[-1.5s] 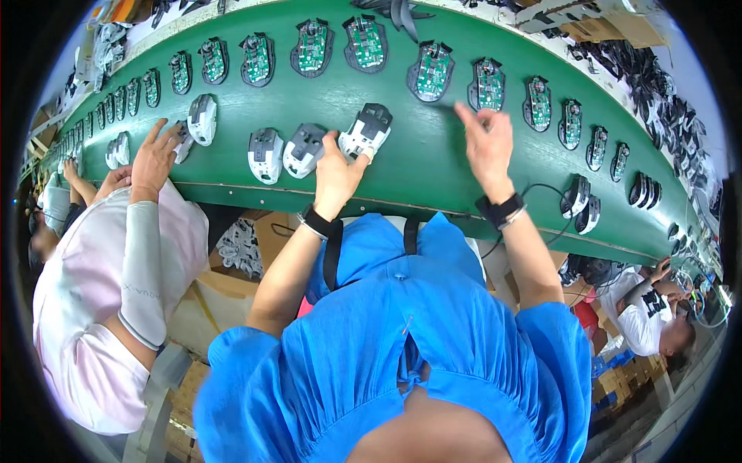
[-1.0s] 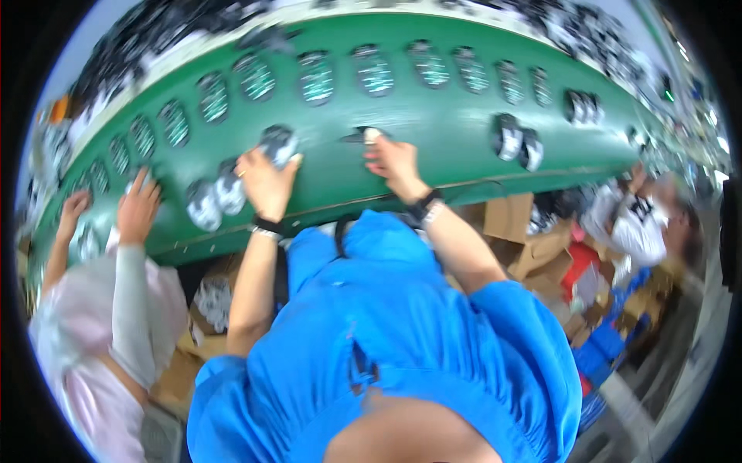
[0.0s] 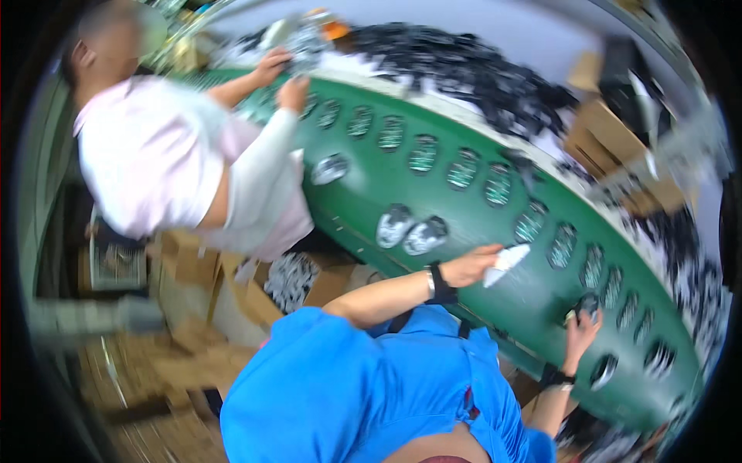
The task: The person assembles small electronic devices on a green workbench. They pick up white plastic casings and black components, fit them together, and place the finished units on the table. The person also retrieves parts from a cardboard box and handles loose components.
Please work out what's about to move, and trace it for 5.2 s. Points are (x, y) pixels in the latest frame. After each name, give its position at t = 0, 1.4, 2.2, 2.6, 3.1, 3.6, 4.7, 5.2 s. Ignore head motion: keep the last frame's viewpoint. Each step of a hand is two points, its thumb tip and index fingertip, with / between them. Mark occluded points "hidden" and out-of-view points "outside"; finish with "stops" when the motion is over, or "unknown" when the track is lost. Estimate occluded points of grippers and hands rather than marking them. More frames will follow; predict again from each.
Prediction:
white and black mouse shell: (506, 264) (248, 84) (338, 61) (472, 170) (532, 256) (520, 244) (459, 333) (470, 246)
curved black side panel: (572, 316) (439, 205) (469, 173) (518, 199) (552, 276) (537, 255) (453, 356) hidden
left hand: (505, 258)/(517, 254) (249, 82)/(242, 89) (324, 54)/(343, 54) (444, 145)/(473, 151) (525, 229)/(535, 238) (514, 226)/(520, 226) (438, 365)/(462, 318) (462, 239)/(483, 257)
right hand: (574, 317)/(579, 314) (436, 206)/(439, 207) (477, 170)/(476, 169) (516, 213)/(523, 196) (555, 289)/(563, 266) (532, 267)/(545, 268) (452, 372)/(481, 305) (453, 297)/(457, 254)

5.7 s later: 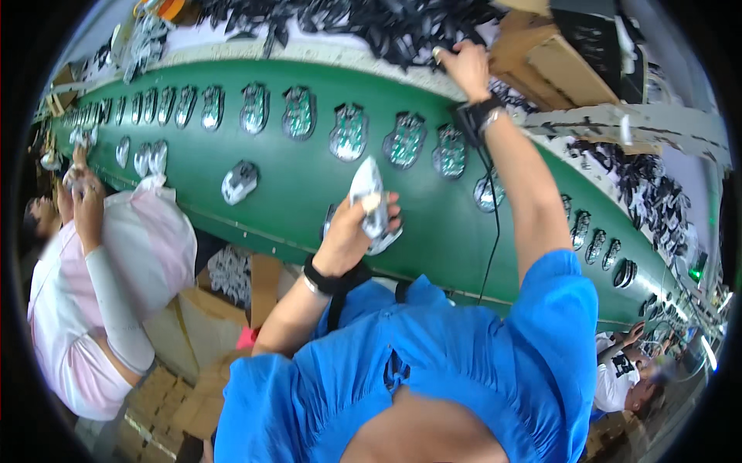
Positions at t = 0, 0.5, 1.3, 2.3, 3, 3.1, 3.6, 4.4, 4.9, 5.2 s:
white and black mouse shell: (369, 197) (371, 202) (343, 219) (261, 173) (179, 156) (182, 162) (278, 247) (339, 294) (339, 313) (358, 303)
curved black side panel: hidden hidden hidden (343, 2) (281, 91) (286, 142) (356, 220) (373, 252) (370, 286) (375, 283)
left hand: (371, 196)/(383, 184) (379, 196)/(384, 186) (354, 216)/(357, 200) (290, 188)/(300, 171) (217, 161)/(254, 129) (218, 159)/(260, 125) (301, 221)/(336, 179) (309, 244)/(368, 214) (366, 299)/(356, 239) (377, 293)/(377, 242)
right hand: (439, 51)/(453, 48) (458, 177)/(453, 176) (485, 140)/(465, 103) outside (317, 96)/(302, 80) (319, 156)/(296, 144) (373, 222)/(364, 206) (380, 268)/(396, 254) (378, 316)/(405, 258) (392, 289)/(393, 243)

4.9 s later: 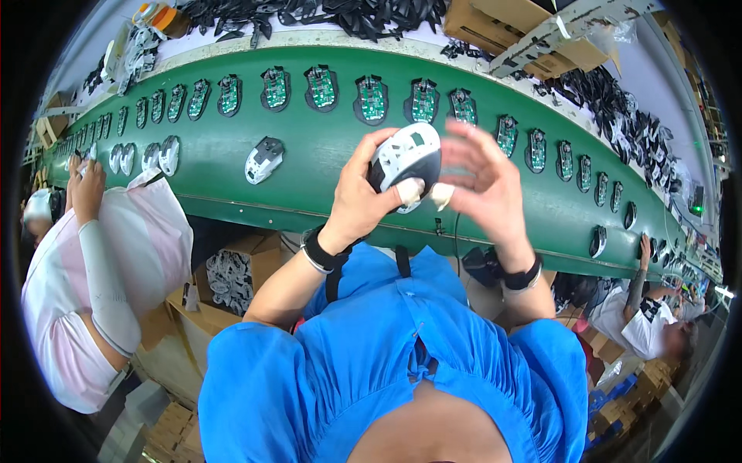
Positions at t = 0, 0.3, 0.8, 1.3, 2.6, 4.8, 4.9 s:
white and black mouse shell: (406, 162) (415, 168) (430, 188) (562, 210) (567, 221) stops
white and black mouse shell: (411, 189) (411, 189) (411, 189) (411, 189) (382, 179) (330, 155) (331, 156)
white and black mouse shell: (369, 184) (369, 184) (369, 184) (369, 184) (328, 172) (279, 156) (279, 156)
curved black side panel: (419, 175) (419, 183) (431, 199) hidden hidden hidden hidden
left hand: (418, 186)/(399, 133) (423, 195)/(413, 150) (418, 219)/(412, 178) (412, 213)/(415, 170) (326, 140)/(333, 142) (337, 166)/(323, 138) (338, 164)/(323, 139)
right hand: (436, 187)/(449, 127) (439, 176)/(430, 140) (439, 203)/(426, 164) (561, 211)/(567, 220) (390, 161)/(391, 140) (382, 13)/(384, 13) (388, 12)/(390, 13)

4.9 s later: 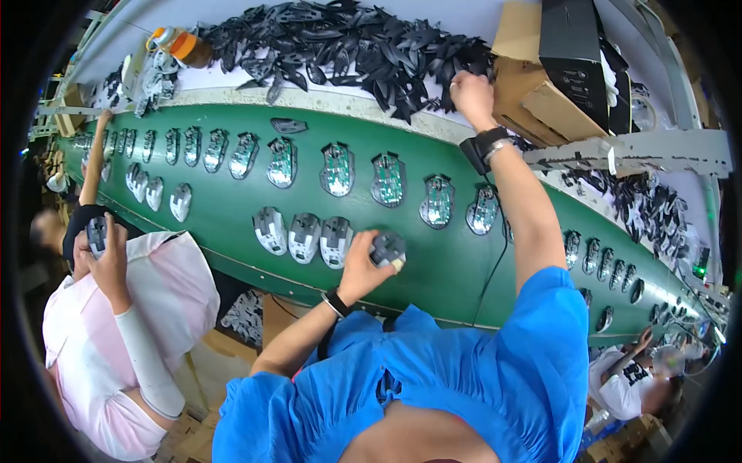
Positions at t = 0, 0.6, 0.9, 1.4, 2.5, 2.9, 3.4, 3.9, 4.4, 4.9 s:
white and black mouse shell: (387, 249) (395, 268) (401, 280) (389, 296) (397, 271) (385, 355) (414, 317) (425, 268) (429, 267) (524, 283)
curved black side panel: (461, 73) (450, 244) (432, 270) (415, 279) (426, 250) (401, 355) hidden hidden hidden hidden
left hand: (395, 262)/(382, 234) (383, 240)/(391, 232) (389, 248)/(397, 237) (385, 253)/(388, 240) (409, 286)/(401, 242) (387, 369)/(395, 310) (393, 309)/(391, 237) (417, 284)/(426, 262) (426, 300)/(440, 295) (355, 255)/(325, 222)
right hand: (454, 87)/(455, 86) (452, 250)/(456, 244) (439, 281)/(446, 268) (419, 290)/(426, 278) (422, 270)/(444, 226) (400, 374)/(398, 300) (414, 307)/(442, 271) (445, 267)/(453, 250) (455, 271)/(452, 255) (523, 272)/(546, 272)

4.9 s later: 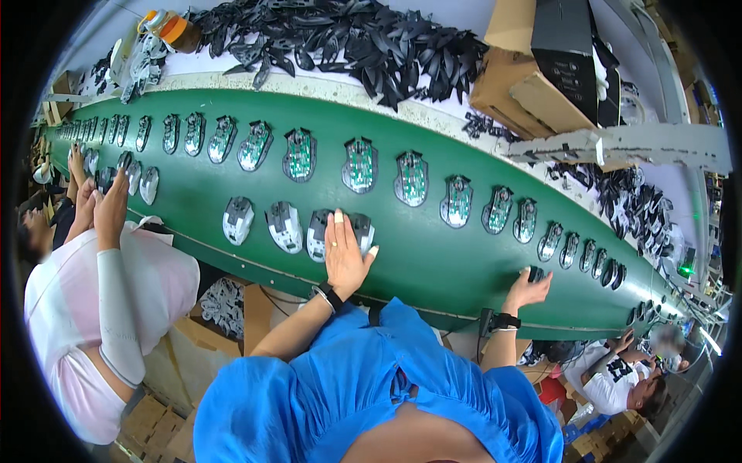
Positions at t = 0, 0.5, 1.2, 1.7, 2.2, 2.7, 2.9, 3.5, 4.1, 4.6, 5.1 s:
white and black mouse shell: (534, 275) (531, 284) (527, 295) stops
white and black mouse shell: (361, 234) (367, 234) (386, 228) (367, 238) (365, 238) (368, 237) (374, 214) (372, 272) (503, 285) (500, 287) (496, 289)
white and black mouse shell: (320, 235) (320, 235) (320, 235) (320, 235) (320, 235) (320, 235) (320, 235) (320, 235) (320, 235) (340, 232) (324, 211)
curved black side panel: hidden (397, 94) (420, 213) (412, 233) (397, 238) (403, 231) (401, 212) hidden hidden hidden hidden
curved black side panel: hidden hidden (375, 110) (375, 110) (375, 110) (375, 110) (375, 110) (375, 110) (375, 110) (362, 102) (368, 147)
left hand: (374, 250)/(347, 216) (372, 254)/(361, 219) (388, 239)/(388, 192) (363, 209)/(373, 201) (366, 213)/(364, 195) (394, 267)/(365, 198) (392, 254)/(372, 191) (385, 294)/(371, 241) (363, 262)/(354, 225) (347, 250)/(335, 214) (307, 191)/(324, 184)
right hand: (527, 267)/(547, 267) (402, 104)/(403, 91) (415, 221)/(415, 210) (421, 240)/(424, 232) (400, 251)/(409, 248) (406, 245)/(412, 210) (403, 230)/(408, 201) (395, 287)/(396, 236) (494, 278)/(523, 280) (374, 115)/(369, 94) (388, 153)/(389, 146)

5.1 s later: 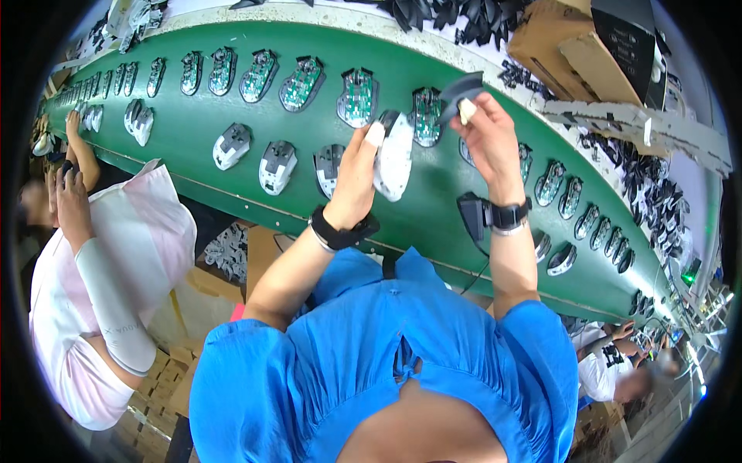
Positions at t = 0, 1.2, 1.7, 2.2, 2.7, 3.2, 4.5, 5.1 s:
white and black mouse shell: (393, 155) (411, 171) (423, 160) (410, 269) (450, 202) (511, 237) hidden hidden
white and black mouse shell: (329, 169) (329, 169) (329, 169) (329, 169) (329, 169) (349, 165) (366, 161) (335, 157)
curved black side panel: (459, 95) (431, 176) (440, 173) hidden hidden hidden hidden hidden
left hand: (376, 132)/(390, 126) (416, 138)/(410, 129) (423, 208)/(413, 144) (413, 300)/(408, 227) (436, 230)/(441, 181) (357, 183)/(344, 147) (386, 192)/(356, 128) (334, 159)/(337, 137)
right hand: (466, 105)/(467, 97) (435, 189)/(440, 173) (428, 190)/(433, 172) (423, 305)/(423, 215) (454, 196)/(478, 176) (469, 126)/(493, 113) (419, 122)/(382, 116) outside

